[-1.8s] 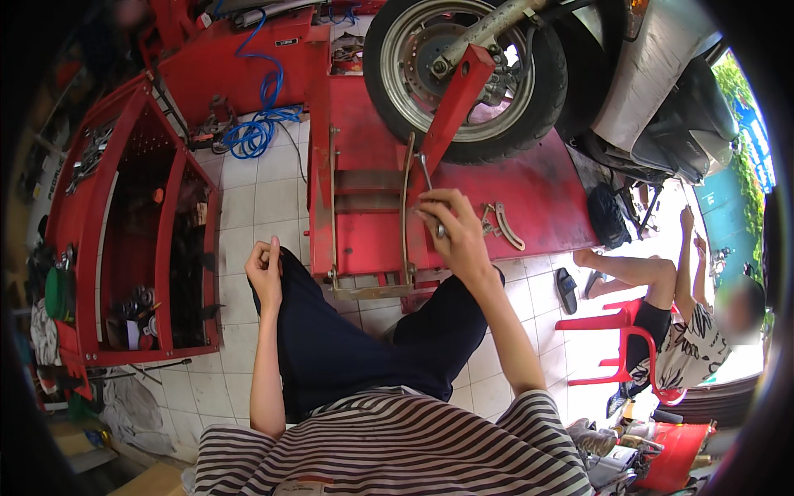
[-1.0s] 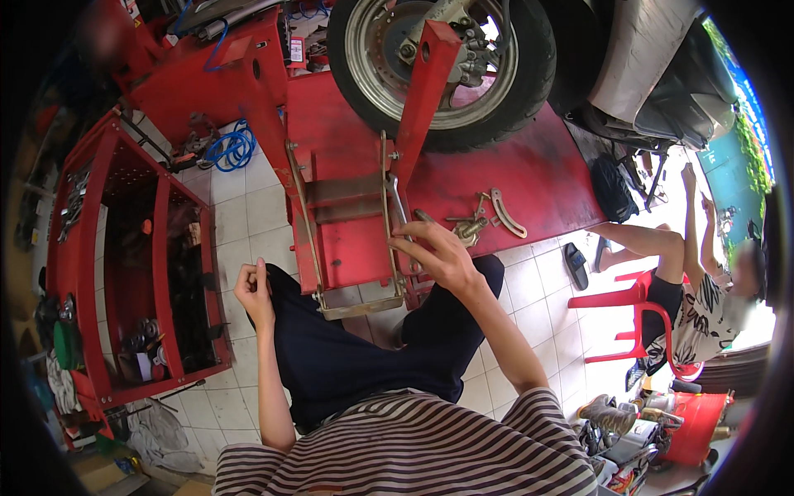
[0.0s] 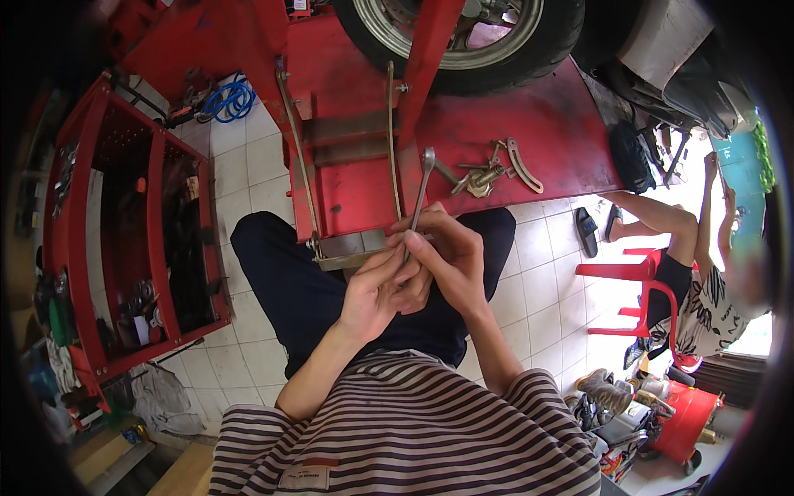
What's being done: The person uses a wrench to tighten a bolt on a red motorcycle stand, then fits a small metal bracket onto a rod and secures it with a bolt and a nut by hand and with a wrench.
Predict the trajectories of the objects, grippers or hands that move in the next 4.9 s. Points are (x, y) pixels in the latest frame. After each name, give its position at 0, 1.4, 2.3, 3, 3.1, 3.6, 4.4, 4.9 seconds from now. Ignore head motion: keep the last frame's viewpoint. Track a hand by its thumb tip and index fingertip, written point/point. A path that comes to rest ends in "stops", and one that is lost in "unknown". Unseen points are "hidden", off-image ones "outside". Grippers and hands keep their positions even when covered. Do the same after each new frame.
silver combination wrench: (418, 207) (397, 140) (398, 141) (399, 140) (400, 140) (399, 141) (391, 139) (397, 133)
left hand: (391, 237)/(399, 279) (403, 172)/(388, 191) (403, 170)/(389, 181) (407, 178)/(385, 165) (408, 176)/(386, 164) (404, 159)/(399, 185) (394, 174)/(381, 177) (392, 146)/(393, 185)
right hand: (406, 238)/(399, 227) (452, 222)/(453, 214) (417, 117)/(453, 74) (393, 122)/(442, 82) (395, 124)/(442, 85) (420, 113)/(446, 84) (423, 117)/(441, 86) (425, 110)/(439, 83)

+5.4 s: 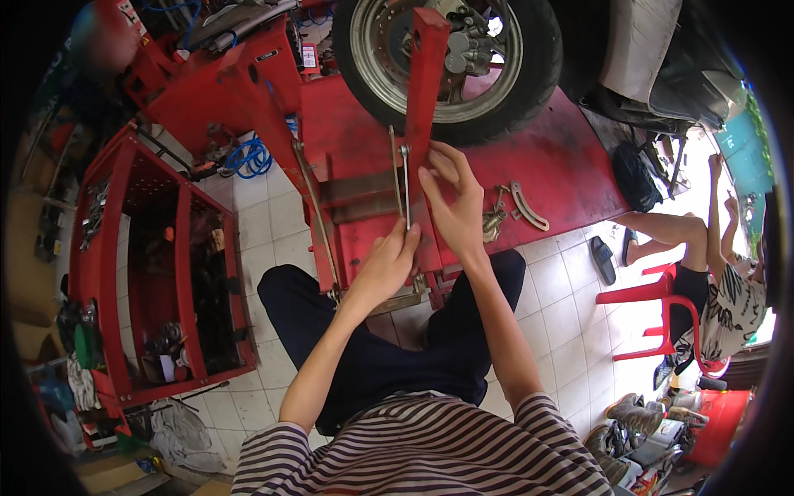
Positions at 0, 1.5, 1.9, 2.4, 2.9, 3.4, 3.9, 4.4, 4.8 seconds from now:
silver combination wrench: (407, 197) (388, 191) (392, 204) (456, 222) (451, 144) (405, 130) (398, 131) (391, 126) (389, 127)
left hand: (417, 223)/(414, 235) (395, 216)/(409, 243) (402, 234)/(406, 251) (424, 255)/(426, 257) (437, 165)/(376, 112) (442, 166)/(421, 129) (445, 166)/(427, 131) (437, 172)/(425, 124) (442, 164)/(428, 129)
right hand: (423, 170)/(433, 144) (426, 165)/(438, 139) (437, 207)/(438, 185) (445, 252)/(438, 229) (451, 129)/(449, 119) (400, 119)/(406, 106) (394, 122)/(393, 104) (388, 119)/(387, 103) (384, 118)/(388, 101)

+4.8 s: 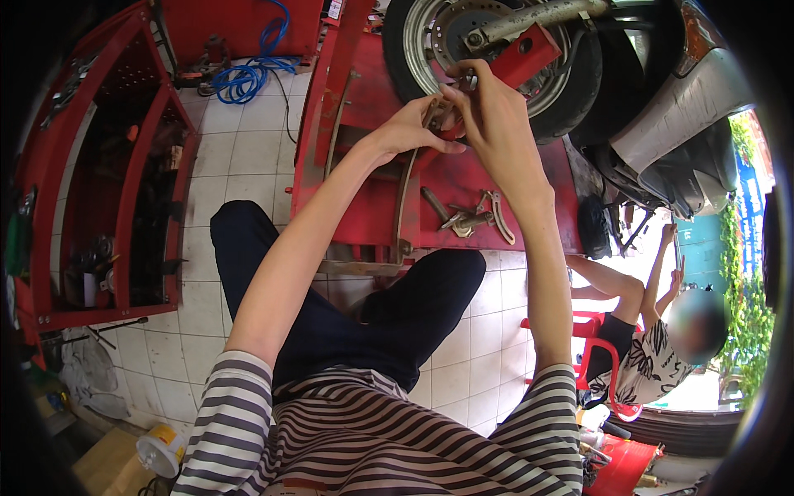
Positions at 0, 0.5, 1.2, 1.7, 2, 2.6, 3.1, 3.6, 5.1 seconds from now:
silver combination wrench: (452, 99) (451, 144) (430, 164) (425, 163) (435, 165) (430, 149) (434, 161) (466, 122) (479, 197)
left hand: (463, 153)/(459, 117) (451, 156)/(457, 116) (439, 162)/(453, 116) (443, 161)/(451, 117) (447, 160)/(454, 117) (439, 161)/(451, 120) (436, 158)/(449, 120) (446, 158)/(456, 115) (422, 79)/(452, 113)
right hand: (453, 90)/(462, 77) (465, 166)/(454, 143) (425, 217)/(409, 187) (422, 217)/(406, 191) (429, 214)/(417, 192) (419, 160)/(418, 154) (433, 171)/(436, 165) (471, 113)/(473, 112) (480, 175)/(487, 175)

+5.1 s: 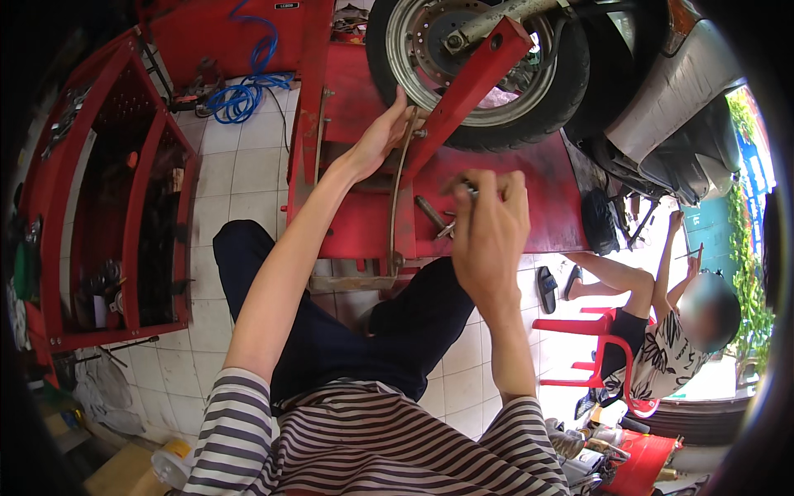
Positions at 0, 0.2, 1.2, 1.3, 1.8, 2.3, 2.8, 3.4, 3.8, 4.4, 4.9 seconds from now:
silver combination wrench: (462, 205) (494, 193) (434, 119) (434, 121) (430, 132) (421, 172) (418, 173) (411, 173) (418, 175) (439, 174) (439, 128)
left hand: (401, 87)/(437, 119) (400, 86)/(438, 116) (410, 92)/(440, 123) (413, 95)/(440, 120) (420, 100)/(438, 124) stops
right hand: (461, 181)/(469, 180) (511, 157)/(508, 163) (438, 118)/(448, 100) (441, 119)/(449, 101) (437, 137)/(439, 115) (399, 201)/(410, 188) (397, 215)/(405, 202) (399, 217)/(389, 199) (406, 224)/(396, 205) (438, 189)/(448, 172) (443, 129)/(448, 109)

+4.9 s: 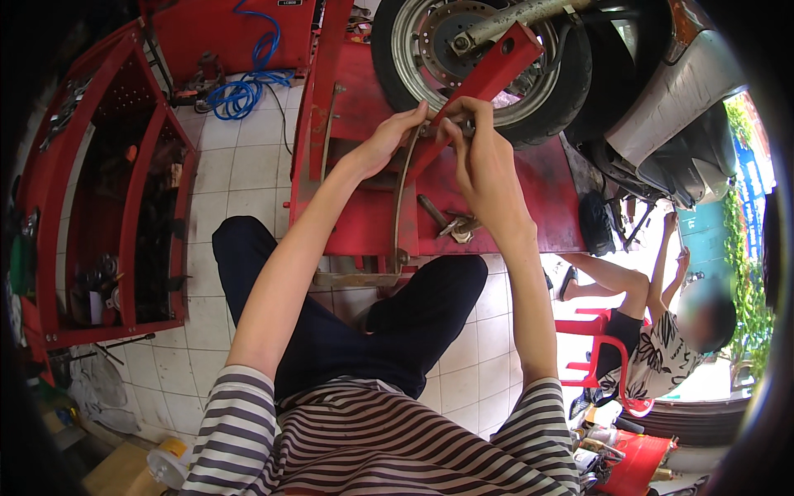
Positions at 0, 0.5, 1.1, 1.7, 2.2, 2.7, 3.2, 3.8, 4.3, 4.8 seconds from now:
silver combination wrench: (447, 126) (440, 111) (430, 103) (442, 112) (429, 148) (427, 169) (422, 172) (411, 174) (435, 182) (457, 128)
right hand: (450, 128)/(457, 109) (441, 106)/(450, 95) (435, 101)/(445, 76) (446, 119)/(459, 90) (434, 176)/(435, 142) (413, 207)/(414, 181) (405, 213)/(407, 190) (398, 219)/(392, 201) (434, 200)/(439, 181) (467, 130)/(473, 107)

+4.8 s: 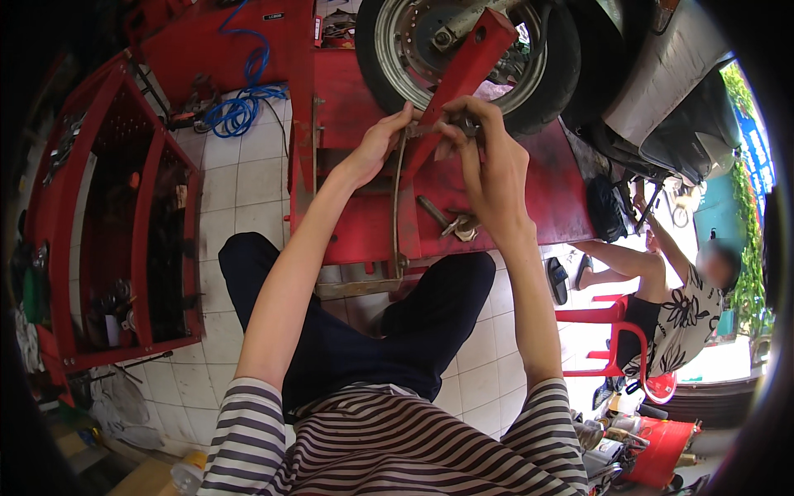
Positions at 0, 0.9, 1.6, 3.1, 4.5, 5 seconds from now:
silver combination wrench: (440, 128) (426, 112) hidden (406, 174) (397, 182) (436, 156)
right hand: (451, 128)/(455, 104) (445, 118)/(436, 77) (426, 166)/(409, 125) (402, 220)/(395, 192) (399, 231)/(387, 218) (429, 163)/(439, 147)

